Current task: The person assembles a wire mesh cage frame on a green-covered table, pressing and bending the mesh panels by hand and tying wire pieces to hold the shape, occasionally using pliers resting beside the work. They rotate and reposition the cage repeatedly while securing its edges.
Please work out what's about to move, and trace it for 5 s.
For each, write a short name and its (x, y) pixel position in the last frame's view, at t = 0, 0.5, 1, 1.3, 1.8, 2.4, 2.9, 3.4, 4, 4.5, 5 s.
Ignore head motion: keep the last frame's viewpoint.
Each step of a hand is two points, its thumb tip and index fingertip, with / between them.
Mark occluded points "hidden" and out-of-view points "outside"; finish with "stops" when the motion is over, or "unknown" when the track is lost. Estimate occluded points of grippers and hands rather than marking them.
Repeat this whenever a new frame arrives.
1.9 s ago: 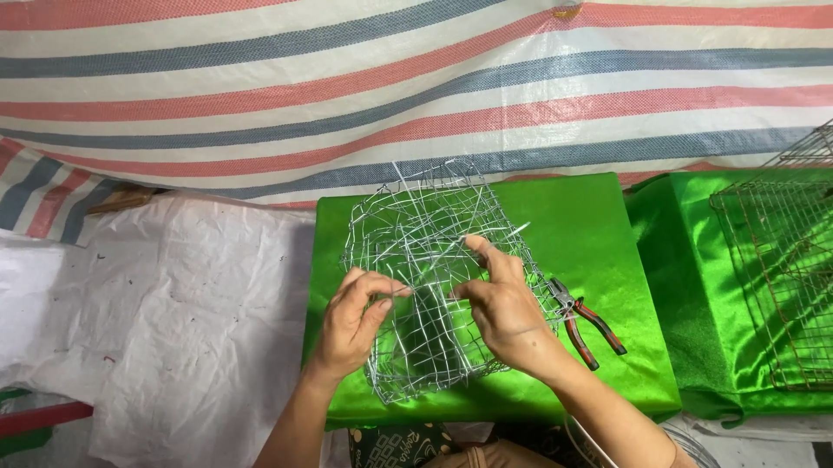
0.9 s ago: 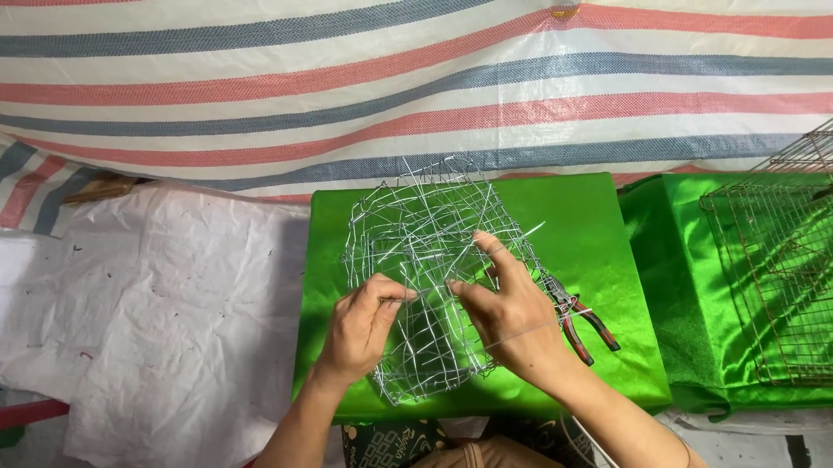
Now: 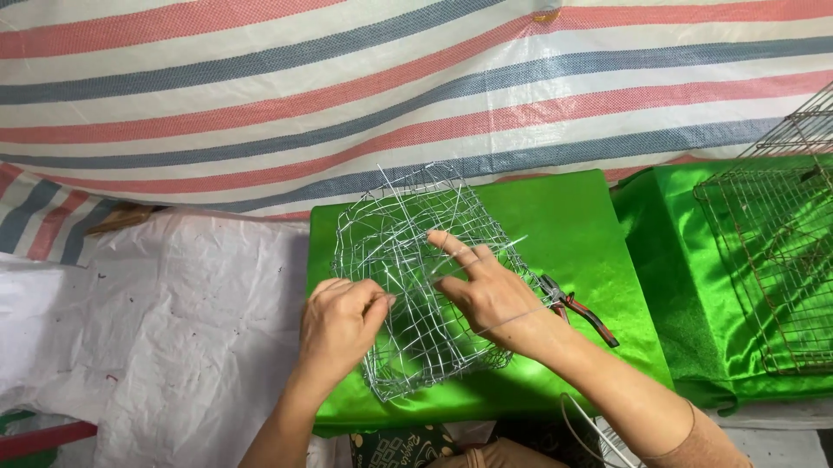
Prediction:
left hand: (382, 297)/(383, 309) (400, 296)/(399, 306) (406, 287)/(408, 305) (383, 298)/(389, 312) (388, 301)/(386, 313) (361, 301)/(378, 282) (373, 317)/(369, 304) (381, 316)/(372, 306) (377, 307)/(372, 298) (375, 315)/(375, 306) (377, 327)/(385, 318)
right hand: (449, 283)/(443, 290) (458, 283)/(443, 276) (459, 285)/(433, 277) (455, 282)/(432, 278) (453, 281)/(434, 280) (451, 283)/(428, 279) (428, 296)/(421, 273) (411, 328)/(401, 290) (405, 318)/(418, 302) (402, 307)/(425, 297) (394, 300)/(412, 289)

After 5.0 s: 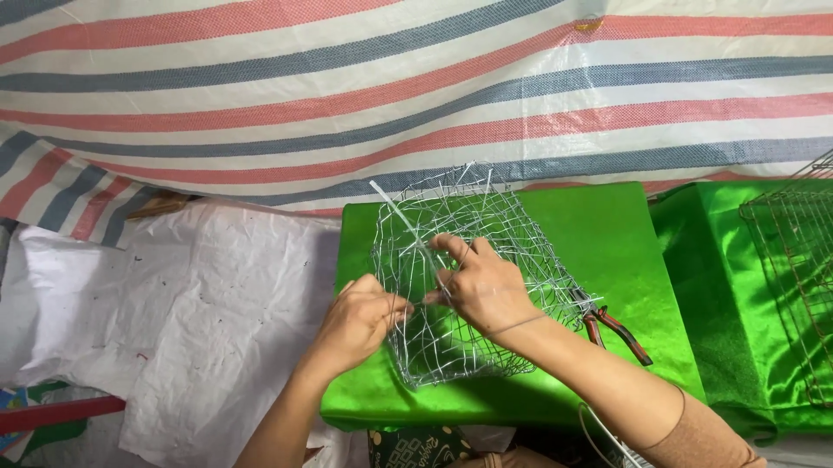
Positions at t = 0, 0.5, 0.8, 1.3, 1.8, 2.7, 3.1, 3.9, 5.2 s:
silver wire mesh cage: (469, 277) (460, 273) (467, 272) (467, 275) (464, 279) (450, 268) (455, 276) (463, 270) (457, 286)
left hand: (406, 325)/(413, 316) (404, 327)/(425, 306) (420, 298)/(450, 276) (429, 309)/(447, 284) (424, 303)/(428, 293) (375, 288)/(384, 270) (469, 302)/(477, 287) (461, 274)/(469, 281) (425, 311)/(419, 310)
right hand: (424, 299)/(443, 289) (490, 330)/(502, 311) (469, 361)/(479, 333) (443, 391)/(458, 340) (435, 393)/(441, 349) (484, 298)/(487, 274) (477, 338)/(480, 298) (522, 270)/(518, 260) (486, 271)/(491, 251)

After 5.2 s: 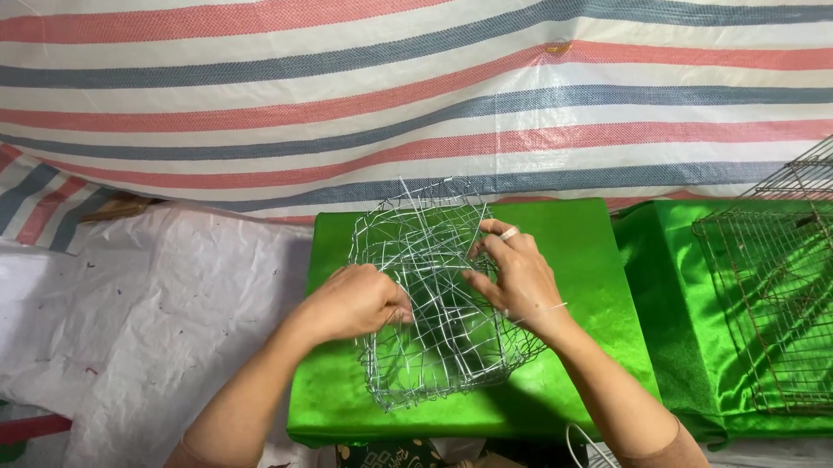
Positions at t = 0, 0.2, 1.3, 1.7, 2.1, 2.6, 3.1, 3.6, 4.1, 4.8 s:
left hand: (407, 316)/(401, 316) (406, 314)/(399, 317) (385, 262)/(401, 271) (445, 252)/(461, 247) (500, 259)/(480, 244) (512, 274)/(480, 258) (514, 270)/(480, 256) (447, 288)/(446, 253) (435, 359)/(390, 304) (432, 352)/(394, 295)
right hand: (467, 276)/(471, 257) (468, 270)/(471, 253) (467, 312)/(474, 292) (470, 317)/(479, 292) (466, 322)/(472, 289) (468, 321)/(482, 294) (466, 316)/(487, 293) (496, 306)/(494, 292) (450, 300)/(457, 267) (449, 296)/(449, 285)

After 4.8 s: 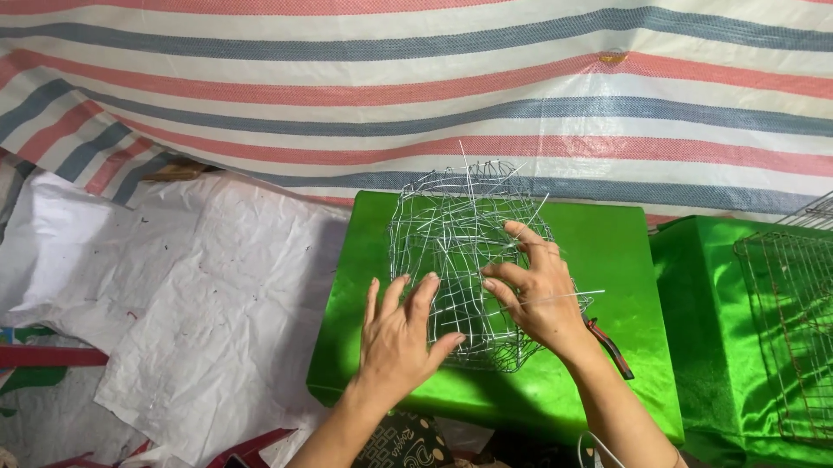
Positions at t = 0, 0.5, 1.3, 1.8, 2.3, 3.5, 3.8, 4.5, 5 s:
right hand: (484, 284)/(485, 273) (545, 274)/(538, 266) (532, 290)/(528, 281) (542, 284)/(534, 271) (525, 299)/(526, 294) (512, 314)/(512, 298) (505, 312)/(512, 298) (522, 320)/(526, 308) (501, 339)/(506, 314)

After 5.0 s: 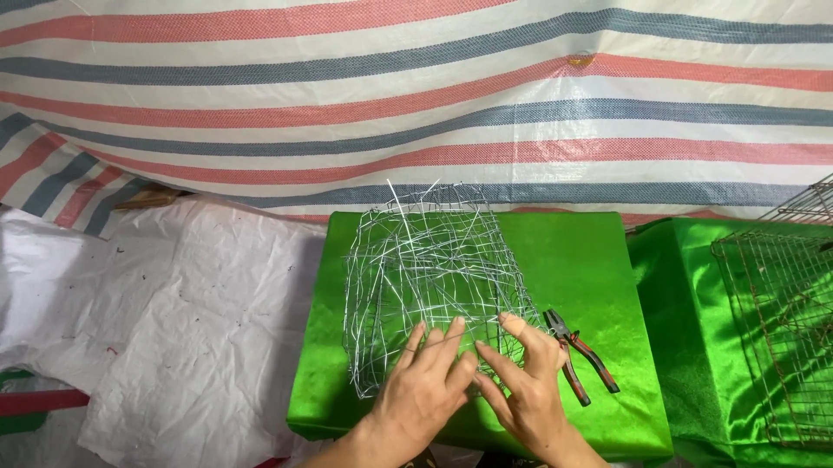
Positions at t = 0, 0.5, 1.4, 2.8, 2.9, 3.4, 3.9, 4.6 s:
left hand: (465, 392)/(466, 354) (439, 400)/(428, 368) (424, 391)/(416, 379) (480, 375)/(466, 320) (473, 378)/(466, 320) (474, 381)/(468, 325) (474, 380)/(467, 324) (504, 386)/(484, 327)
right hand: (471, 374)/(476, 346) (465, 379)/(472, 348) (467, 371)/(468, 344) (464, 378)/(489, 313) (481, 366)/(504, 314) (494, 350)/(498, 331) (499, 348)/(515, 325) (515, 334)/(523, 332)

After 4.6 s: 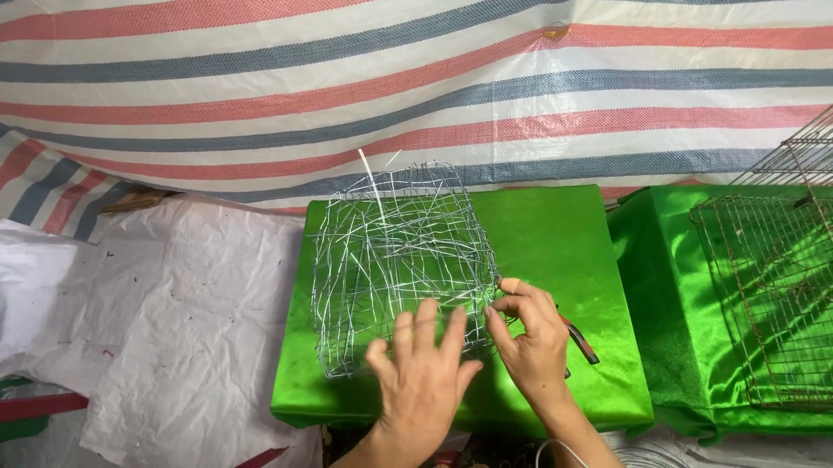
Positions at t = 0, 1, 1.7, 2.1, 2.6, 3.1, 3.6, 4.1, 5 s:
left hand: (481, 364)/(457, 306) (476, 331)/(475, 292) (484, 328)/(482, 288) (482, 325)/(482, 303) (393, 386)/(384, 394) (393, 377)/(351, 343) (466, 394)/(445, 334) (478, 364)/(454, 309) (481, 362)/(459, 306)
right hand: (489, 312)/(497, 309) (492, 310)/(498, 307) (488, 327)/(493, 295) (480, 309)/(489, 304) (491, 309)/(493, 312) (493, 309)/(484, 305) (488, 317)/(480, 321) (519, 315)/(506, 315) (490, 313)/(504, 315)

